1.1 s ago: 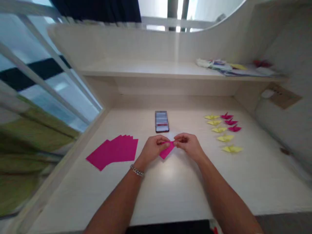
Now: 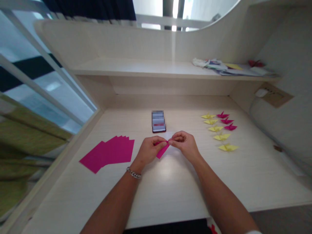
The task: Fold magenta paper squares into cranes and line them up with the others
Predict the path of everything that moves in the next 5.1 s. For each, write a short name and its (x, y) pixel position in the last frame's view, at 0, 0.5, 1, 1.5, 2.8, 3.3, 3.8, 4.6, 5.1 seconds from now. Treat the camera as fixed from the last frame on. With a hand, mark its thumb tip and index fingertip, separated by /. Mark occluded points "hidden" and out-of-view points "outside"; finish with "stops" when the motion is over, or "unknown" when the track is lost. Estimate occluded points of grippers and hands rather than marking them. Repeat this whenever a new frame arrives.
folded magenta paper: (162, 150) (162, 150) (162, 150) (162, 152) (163, 151) (163, 149) (164, 148) (162, 145) (166, 155)
left hand: (167, 143)/(168, 143) (167, 143)/(167, 144) (167, 143)/(167, 144) (168, 145)/(168, 145) (166, 144)/(167, 146) (164, 141)/(163, 143) (165, 143)/(166, 146) (162, 140)/(162, 143) (162, 148)/(165, 151)
right hand: (169, 143)/(173, 139) (169, 143)/(173, 140) (171, 139)/(170, 142) (168, 143)/(168, 145) (167, 144)/(167, 145) (169, 143)/(169, 146) (169, 144)/(168, 146) (172, 141)/(172, 142) (174, 143)/(175, 147)

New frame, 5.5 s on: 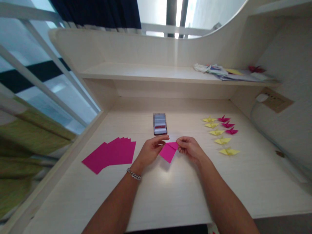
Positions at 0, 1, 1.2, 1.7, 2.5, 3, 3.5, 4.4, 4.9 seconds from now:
folded magenta paper: (169, 151) (167, 147) (168, 147) (164, 152) (165, 155) (165, 154) (165, 155) stops
left hand: (166, 146)/(168, 138) (166, 145)/(168, 144) (167, 146)/(169, 145) (163, 146)/(165, 145) (167, 148)/(167, 146) (168, 148)/(168, 146) (168, 149)/(169, 149) stops
right hand: (177, 142)/(177, 145) (172, 146)/(173, 144) (173, 144)/(172, 144) (173, 150)/(170, 145) (169, 150)/(167, 147) (169, 148)/(170, 144) (170, 148)/(170, 147) (169, 148)/(170, 150) (169, 148)/(169, 149)

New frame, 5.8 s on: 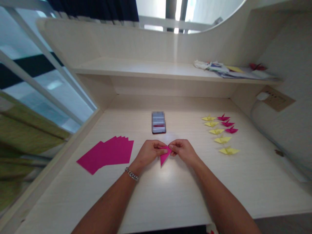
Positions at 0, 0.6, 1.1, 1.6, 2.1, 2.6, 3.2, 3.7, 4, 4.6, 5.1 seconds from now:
folded magenta paper: (165, 155) (164, 153) (164, 156) (157, 148) (165, 158) (169, 155) (168, 151) (167, 145) stops
left hand: (167, 151)/(168, 148) (165, 145)/(165, 149) (165, 148)/(166, 150) (159, 142)/(157, 146) (164, 151)/(166, 153) (163, 150)/(165, 153) (166, 149)/(169, 145) (170, 152)/(167, 141) stops
right hand: (169, 147)/(168, 149) (169, 146)/(169, 148) (169, 150)/(167, 153) (180, 147)/(179, 149) (170, 149)/(170, 151) (173, 145)/(175, 148) (174, 142)/(174, 147) (170, 142)/(171, 147) (170, 142)/(169, 144) (167, 147)/(168, 145) (167, 148)/(167, 146)

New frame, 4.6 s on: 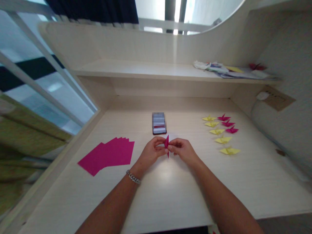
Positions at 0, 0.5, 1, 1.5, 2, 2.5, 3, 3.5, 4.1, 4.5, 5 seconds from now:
folded magenta paper: (167, 145) (167, 145) (168, 144) (173, 144) (171, 147) (171, 150) (167, 143) (170, 142) (168, 144) stops
left hand: (169, 151)/(166, 142) (169, 151)/(166, 142) (169, 150)/(166, 138) (167, 144)/(167, 139) (166, 145)/(165, 143) (167, 147)/(166, 143) (163, 141)/(159, 137) (168, 147)/(166, 141) (170, 148)/(167, 147) (170, 148)/(168, 147) (168, 143)/(165, 148)
right hand: (168, 148)/(168, 146) (168, 148)/(168, 147) (172, 146)/(169, 143) (173, 147)/(170, 142) (171, 148)/(169, 143) (169, 149)/(168, 145) (173, 138)/(173, 137) (171, 142)/(175, 134) (172, 142)/(172, 138) stops

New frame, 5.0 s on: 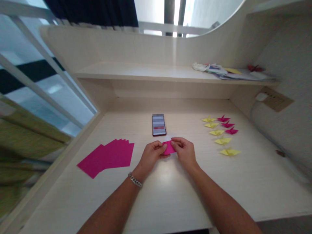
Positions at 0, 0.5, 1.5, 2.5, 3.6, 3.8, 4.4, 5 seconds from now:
folded magenta paper: (169, 148) (169, 147) (166, 141) (167, 143) (165, 147) stops
left hand: (168, 145)/(165, 150) (172, 153)/(169, 153) (169, 147)/(166, 145) (167, 146)/(166, 147) (164, 143)/(164, 146) stops
right hand: (172, 142)/(171, 139) (172, 142)/(172, 139) (172, 144)/(175, 140) (170, 143)/(172, 146) (168, 145)/(170, 150) (169, 143)/(170, 149) (171, 143)/(170, 145) (169, 145)/(170, 147)

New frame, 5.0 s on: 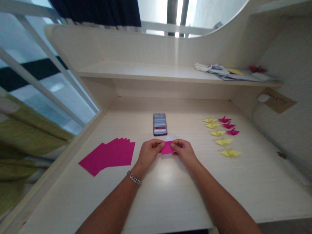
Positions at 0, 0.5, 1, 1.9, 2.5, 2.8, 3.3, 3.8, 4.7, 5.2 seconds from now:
folded magenta paper: (167, 148) (167, 151) (166, 153) (168, 155) (168, 153) (167, 153) (165, 153) (165, 153) (164, 154) (163, 155)
left hand: (165, 143)/(165, 145) (166, 148)/(166, 148) (165, 150)/(166, 148) (166, 152)/(166, 150) (164, 148)/(168, 146) stops
right hand: (170, 145)/(171, 146) (168, 149)/(170, 150) (169, 151)/(168, 147) (168, 151)/(168, 149) (169, 150)/(168, 148) (168, 150)/(168, 148) (167, 151)/(167, 149) (167, 151)/(167, 149) (166, 151)/(166, 149) (165, 151)/(165, 154)

